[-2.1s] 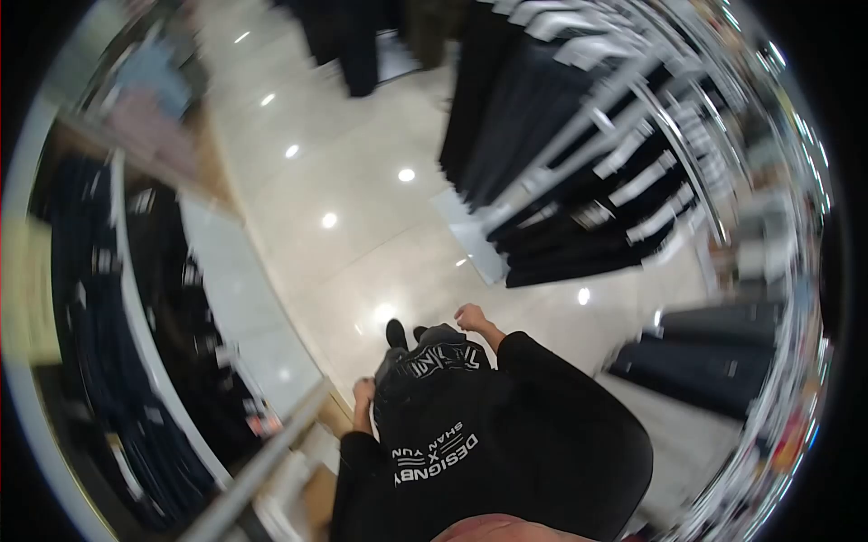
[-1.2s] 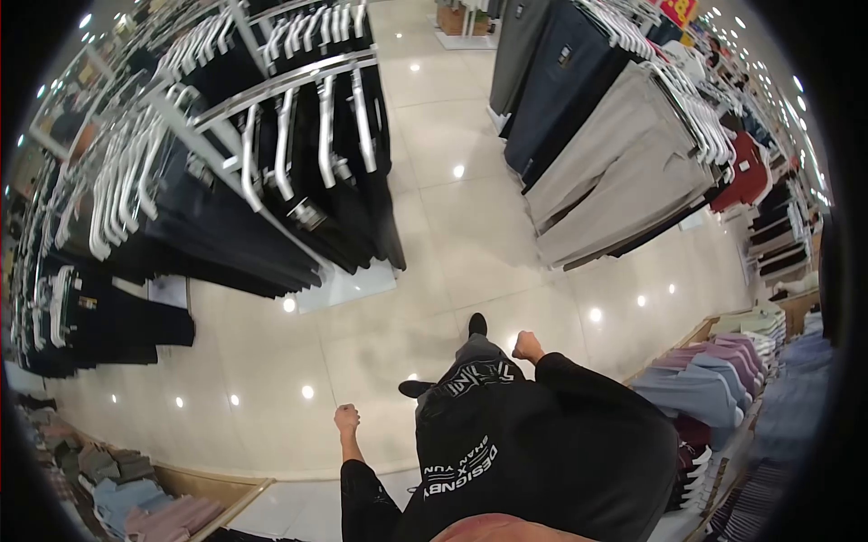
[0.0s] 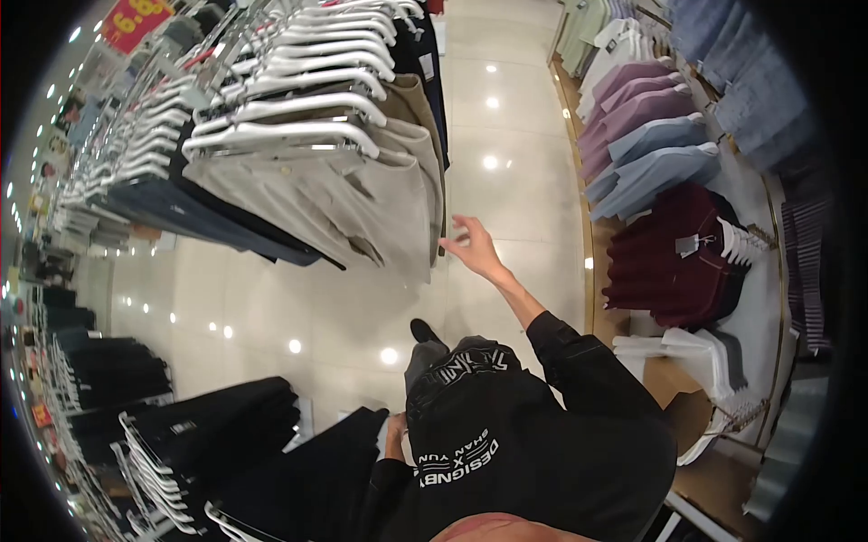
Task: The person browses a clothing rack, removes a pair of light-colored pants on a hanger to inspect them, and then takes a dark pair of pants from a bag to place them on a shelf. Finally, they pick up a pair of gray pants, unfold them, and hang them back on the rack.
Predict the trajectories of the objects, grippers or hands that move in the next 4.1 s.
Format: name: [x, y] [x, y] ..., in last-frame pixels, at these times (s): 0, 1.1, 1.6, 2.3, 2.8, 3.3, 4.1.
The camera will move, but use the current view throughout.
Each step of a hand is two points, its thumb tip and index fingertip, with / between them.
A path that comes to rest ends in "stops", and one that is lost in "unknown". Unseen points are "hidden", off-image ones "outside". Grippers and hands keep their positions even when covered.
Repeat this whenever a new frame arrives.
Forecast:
black pants on a white hanger: hidden [408, 95] [408, 95] [408, 95] [408, 95] [411, 90] [418, 74]
black pants on a white hanger: hidden [395, 121] [395, 121] [395, 121] [396, 151] [395, 141] [401, 135]
left hand: [408, 408]/[412, 412] [420, 249]/[413, 252] [481, 192]/[463, 191] [386, 130]/[391, 149] [403, 153]/[417, 175] [413, 137]/[423, 154] [405, 151]/[419, 167]
right hand: [444, 239]/[452, 225] [444, 178]/[440, 164] [472, 147]/[466, 147] [414, 115]/[400, 97] [399, 109]/[402, 113] [416, 108]/[407, 110] [399, 84]/[396, 88]

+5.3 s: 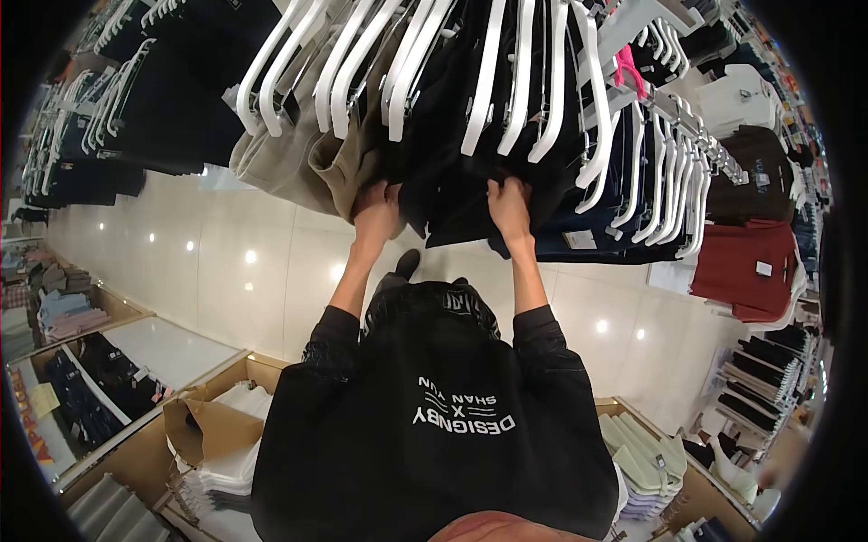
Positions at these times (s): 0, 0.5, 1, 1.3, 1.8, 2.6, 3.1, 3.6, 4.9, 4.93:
black pants on a white hanger: [509, 183] [499, 194] [487, 178] [487, 178] [487, 178] hidden hidden hidden hidden hidden
black pants on a white hanger: [464, 196] [467, 188] [453, 176] [439, 173] [439, 173] hidden hidden hidden hidden hidden
left hand: [397, 185]/[388, 191] [402, 187]/[395, 194] [422, 216]/[417, 218] [412, 271]/[410, 270] [399, 293]/[395, 290] [333, 293]/[329, 279] [288, 377]/[284, 378] [278, 346]/[279, 349] [168, 303]/[173, 306] [164, 301]/[170, 303]
right hand: [489, 182]/[497, 179] [488, 187]/[492, 179] [475, 210]/[475, 207] [457, 240]/[454, 234] [435, 208]/[460, 181] [382, 282]/[385, 265] [352, 278]/[351, 275] [304, 253]/[305, 251] [188, 229]/[191, 227] [182, 229]/[185, 226]

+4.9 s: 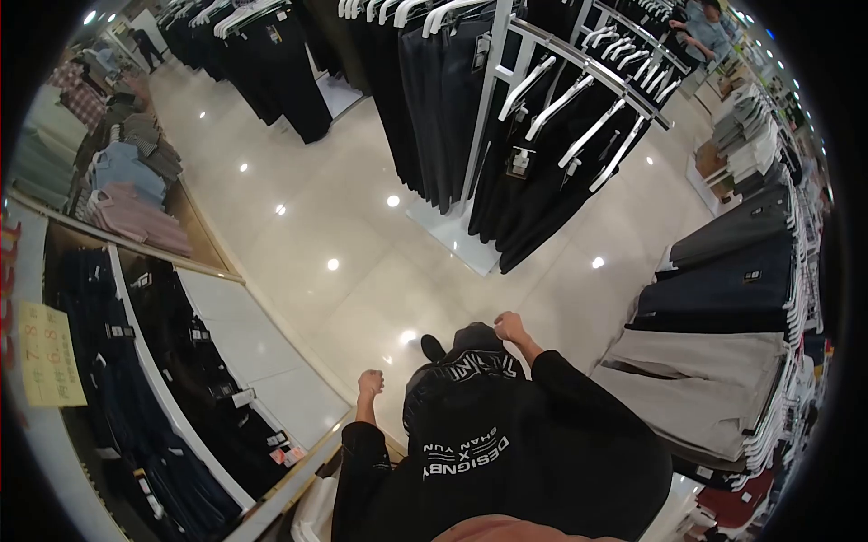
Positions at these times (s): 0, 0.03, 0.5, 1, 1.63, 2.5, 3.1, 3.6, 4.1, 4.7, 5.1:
light gray pants on a white hanger: [692, 386] [692, 386] [692, 386] [692, 386] [692, 386] [692, 386] [692, 386] [692, 386] [695, 387] [695, 385] [680, 366]
left hand: [381, 370]/[383, 374] [378, 365]/[380, 369] [387, 347]/[385, 352] [356, 269]/[348, 273] [378, 220]/[374, 220] [517, 318]/[513, 314] [577, 268]/[569, 263] [612, 257]/[604, 255] [667, 297]/[662, 295] [738, 325]/[740, 323] [711, 310]/[709, 309]
right hand: [496, 327]/[495, 324] [492, 323]/[490, 319] [432, 212]/[430, 206] [472, 92]/[470, 85] [471, 226]/[482, 228] [466, 382]/[465, 384] [659, 372]/[662, 370] [778, 393]/[783, 398] [782, 383]/[780, 397] [790, 371]/[789, 383] [786, 346]/[779, 358]

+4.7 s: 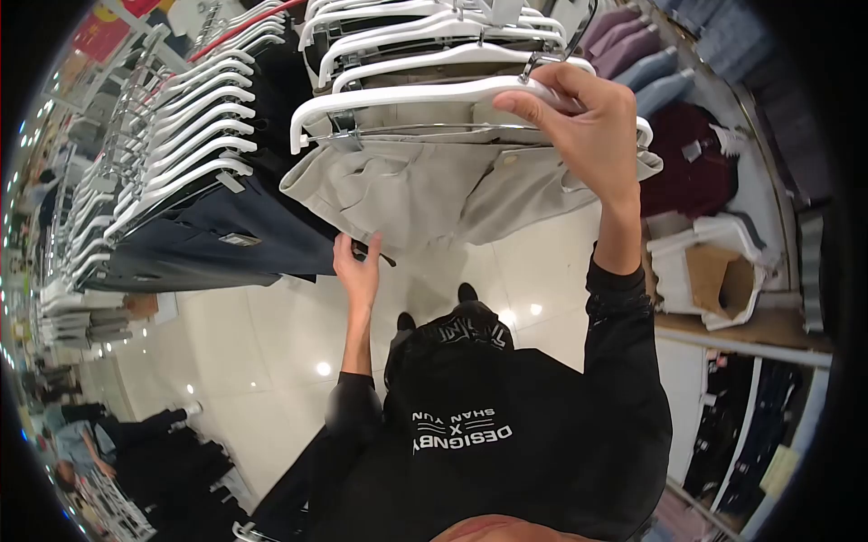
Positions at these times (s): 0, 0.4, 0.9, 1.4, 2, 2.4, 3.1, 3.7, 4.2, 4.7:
light gray pants on a white hanger: [454, 187] [469, 234] [528, 279] [543, 302] [558, 298] [558, 306] [528, 293] [553, 292] [532, 279] [586, 275]
left hand: [378, 235]/[362, 230] [387, 279]/[383, 278] [482, 340]/[481, 326] [614, 389]/[622, 357] [593, 359]/[607, 331] [564, 346]/[579, 316] [558, 406]/[580, 386] [552, 406]/[568, 393] [637, 368]/[641, 350] [682, 367]/[676, 354]
right hand: [505, 103]/[532, 89] [527, 223]/[554, 217] [663, 329]/[662, 319] [686, 367]/[690, 355] [696, 388]/[698, 376] [687, 391]/[690, 381] [642, 386]/[644, 354] [671, 368]/[662, 351] [661, 361]/[662, 337] [587, 399]/[603, 388]

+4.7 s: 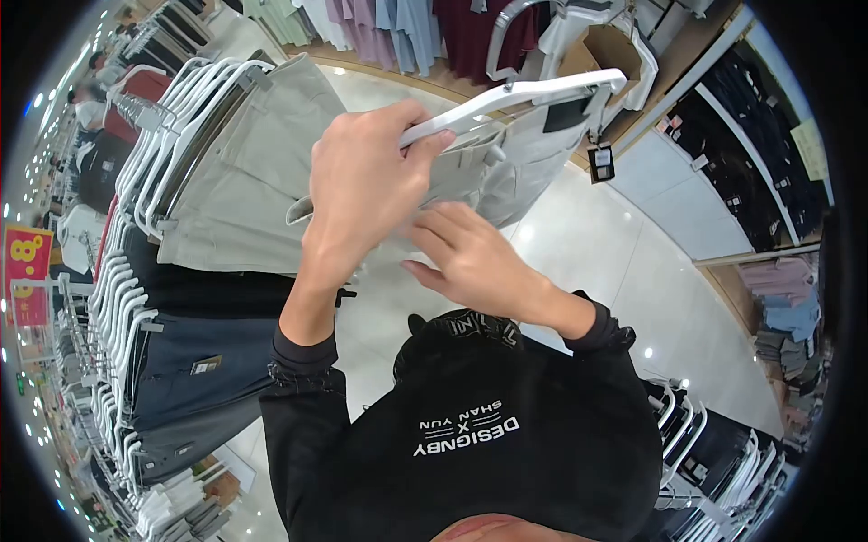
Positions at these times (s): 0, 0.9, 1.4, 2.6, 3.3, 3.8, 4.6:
light gray pants on a white hanger: [468, 169] [438, 201] [430, 206] [378, 165] [377, 212] [445, 237] [437, 235]
left hand: [439, 135]/[423, 134] [373, 184]/[359, 181] [342, 192]/[325, 192] [175, 92]/[151, 100] [258, 138]/[232, 135] [436, 261]/[419, 248] [414, 226]/[409, 245]
right hand: [420, 258]/[418, 234] [482, 237]/[492, 209] [504, 264]/[517, 244] [411, 231]/[416, 192] [468, 254]/[460, 259] [478, 182]/[461, 184] [467, 248]/[467, 238]

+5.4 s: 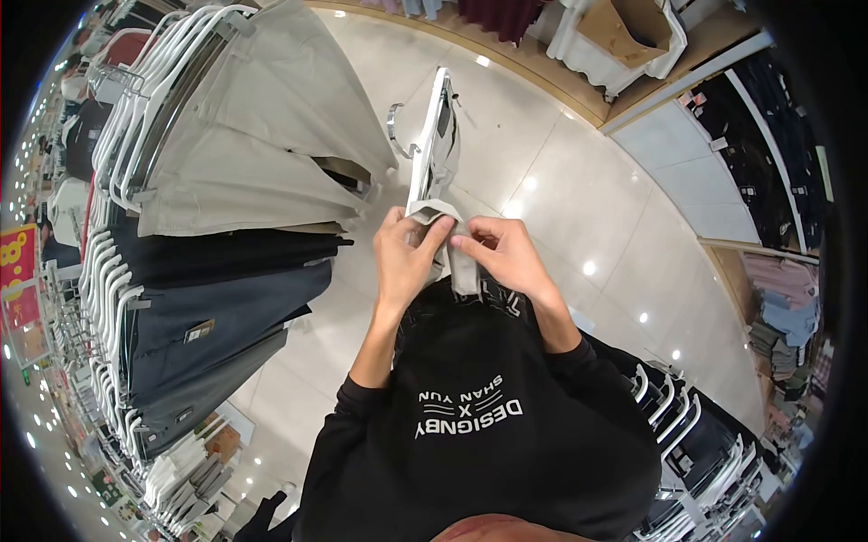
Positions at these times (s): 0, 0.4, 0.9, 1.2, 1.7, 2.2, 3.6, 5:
light gray pants on a white hanger: [439, 203] [438, 201] [438, 210] [435, 210] [438, 221] [436, 232] [306, 187] [474, 196]
left hand: [449, 222]/[439, 218] [449, 230]/[443, 232] [438, 226]/[437, 238] [428, 229]/[427, 234] [412, 231]/[411, 234] [407, 234]/[396, 244] [150, 518]/[151, 491] [450, 246]/[446, 239]
right hand: [458, 241]/[456, 237] [446, 258]/[451, 253] [453, 266]/[459, 256] [443, 262]/[450, 248] [478, 216]/[471, 212] [493, 196]/[489, 195] [482, 166]/[451, 164] [463, 284]/[455, 249]

